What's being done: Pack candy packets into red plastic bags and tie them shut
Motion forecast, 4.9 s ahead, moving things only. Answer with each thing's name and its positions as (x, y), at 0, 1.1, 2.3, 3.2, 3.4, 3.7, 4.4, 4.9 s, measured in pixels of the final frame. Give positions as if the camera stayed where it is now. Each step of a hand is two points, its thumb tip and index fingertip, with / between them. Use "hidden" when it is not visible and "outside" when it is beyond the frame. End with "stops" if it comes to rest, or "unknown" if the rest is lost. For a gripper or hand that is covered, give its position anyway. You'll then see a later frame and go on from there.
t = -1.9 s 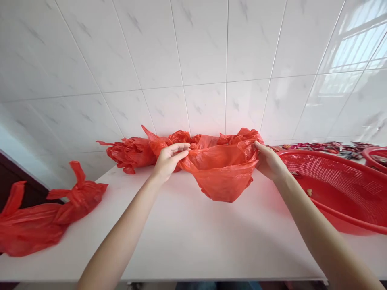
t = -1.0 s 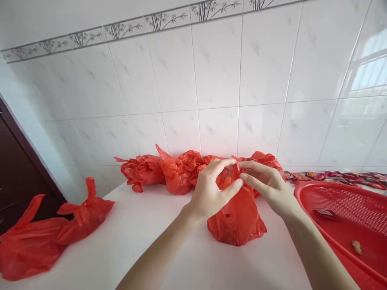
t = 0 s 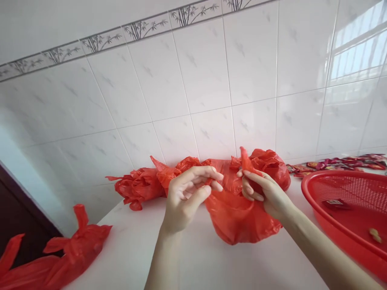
red plastic bag: (242, 216) (246, 238) (258, 232) (250, 225) (247, 222) (238, 216) (237, 220) (235, 221)
left hand: (212, 185)/(218, 174) (231, 183)/(231, 173) (236, 182)/(236, 172) (242, 181)/(250, 192) (242, 180)/(243, 187) (231, 175)/(229, 179) (220, 175)/(215, 180) (214, 167)/(212, 169)
right hand: (242, 170)/(241, 178) (234, 186)/(251, 207) (239, 185)/(245, 202) (244, 184)/(232, 181) (244, 187)/(237, 183) (248, 188)/(250, 194) (284, 249)/(299, 261) (258, 197)/(262, 202)

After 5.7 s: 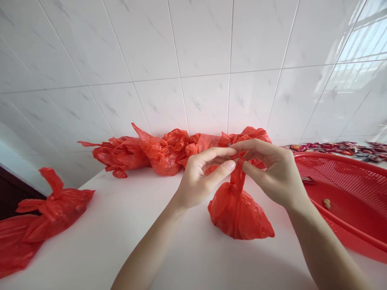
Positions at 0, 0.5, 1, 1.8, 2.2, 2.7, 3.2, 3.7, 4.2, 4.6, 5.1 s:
red plastic bag: (239, 211) (242, 210) (253, 202) (257, 206) (239, 205) (98, 197) (74, 212) (93, 206) stops
red plastic bag: hidden hidden hidden hidden hidden hidden hidden (254, 139) (255, 135) (246, 125) (248, 174)
left hand: (235, 163)/(239, 152) (262, 190)/(254, 169) (250, 190)/(247, 189) (258, 178)/(248, 192) (244, 174)/(239, 187) (93, 169)/(94, 181) (74, 197)/(53, 188) (198, 147)/(204, 144) (243, 128)/(245, 132) (234, 112)/(235, 118) (251, 200)/(251, 200)
right hand: (242, 160)/(232, 153) (250, 158)/(246, 156) (274, 144)/(272, 140) (265, 151)/(261, 149) (263, 153)/(263, 154) (281, 154)/(281, 152) (251, 188)/(243, 181) (227, 231)/(221, 229) (230, 231)/(225, 233) (233, 210)/(232, 212) (259, 175)/(240, 182)

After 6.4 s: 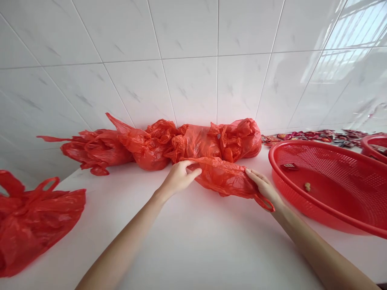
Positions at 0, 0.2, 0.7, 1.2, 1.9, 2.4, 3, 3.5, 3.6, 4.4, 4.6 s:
red plastic bag: (224, 177) (227, 179) (227, 187) (223, 182) (209, 188) (211, 185) (211, 191) (211, 194) (212, 192) (214, 192) (219, 190)
left hand: (201, 168)/(202, 164) (204, 171)/(204, 166) (216, 191)/(218, 193) (202, 200)/(203, 190) (195, 208)/(199, 192) (202, 198)/(203, 189) (190, 199)/(198, 194) (201, 201)/(209, 202) unknown
right hand: (243, 169)/(238, 172) (243, 168)/(240, 173) (237, 175)/(232, 180) (246, 170)/(248, 167) (224, 193)/(231, 198) (228, 194)/(231, 197) (228, 194)/(230, 195) (231, 194)/(227, 197) (230, 196)/(230, 201) (239, 198)/(234, 197) (241, 196)/(231, 192)

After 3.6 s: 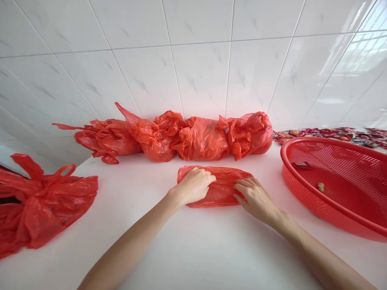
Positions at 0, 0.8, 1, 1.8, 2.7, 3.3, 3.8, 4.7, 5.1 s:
red plastic bag: (219, 186) (221, 187) (227, 184) (225, 181) (238, 188) (238, 187) (234, 186) stops
red plastic colander basket: (337, 185) (337, 185) (337, 185) (337, 185) (352, 175) (346, 166) (320, 154) (317, 154) (312, 158)
small red candy packets: (301, 165) (301, 165) (301, 165) (301, 165) (271, 177) (276, 176) (269, 175) (273, 182) (286, 187)
right hand: (237, 191)/(236, 196) (246, 193)/(241, 192) (247, 191)/(238, 188) (250, 182)/(238, 178) (266, 189)/(264, 182) (270, 180)/(279, 166) (267, 181)/(264, 164) (270, 179)/(268, 182) (286, 185)/(286, 194)

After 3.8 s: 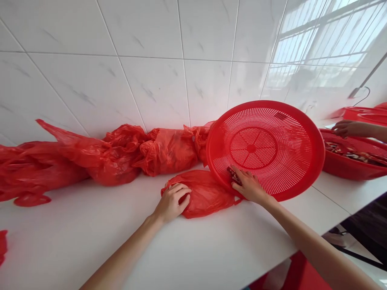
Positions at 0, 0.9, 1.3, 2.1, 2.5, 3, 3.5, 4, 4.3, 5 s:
red plastic bag: (203, 193) (202, 194) (202, 194) (205, 197) (205, 197) (206, 197) (204, 198) (177, 191) stops
red plastic colander basket: (265, 151) (263, 150) (260, 155) (269, 172) (281, 160) (287, 161) (284, 161) stops
small red candy packets: (235, 175) (238, 180) (246, 182) (245, 204) (268, 185) (277, 188) (230, 167) (198, 193) (194, 196) (195, 221)
left hand: (187, 194)/(192, 194) (187, 194)/(192, 195) (187, 194)/(192, 195) (186, 194)/(191, 196) (186, 194)/(191, 196) (187, 194)/(192, 194) (189, 198)/(193, 192) (198, 197)/(197, 179) (194, 203)/(194, 203) (194, 202)/(201, 194)
right hand: (233, 181)/(229, 165) (235, 178)/(234, 181) (245, 181)/(247, 189) (244, 204)/(249, 215) (273, 185)/(275, 193) (277, 186)/(287, 197) (226, 163)/(237, 172) (199, 192)/(198, 190) (201, 190)/(197, 190) (201, 198)/(195, 192)

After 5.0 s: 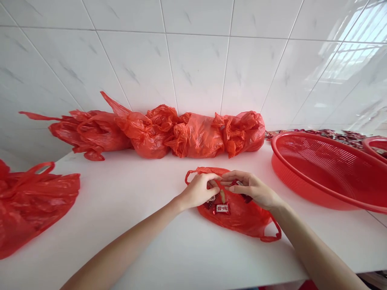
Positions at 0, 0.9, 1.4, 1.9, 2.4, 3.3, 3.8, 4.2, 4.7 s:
red plastic bag: (235, 209) (235, 209) (235, 209) (235, 209) (235, 209) (235, 209) (216, 178) (217, 178) (226, 146)
small red candy packets: (220, 206) (230, 177) (228, 182) (231, 181) (226, 185) (226, 178) (217, 183) (213, 183) hidden
left hand: (218, 188)/(225, 183) (229, 179)/(229, 189) (229, 179)/(230, 185) (231, 179)/(235, 185) (231, 181)/(233, 181) (229, 176)/(228, 172) (207, 179)/(219, 176) (193, 185)/(203, 175) (173, 115)/(186, 98)
right hand: (229, 187)/(222, 180) (233, 176)/(230, 167) (237, 173)/(239, 176) (239, 170)/(240, 176) (232, 178)/(233, 181) (235, 175)/(238, 177) (241, 173)/(238, 174) (237, 183)/(237, 172) (280, 124)/(275, 119)

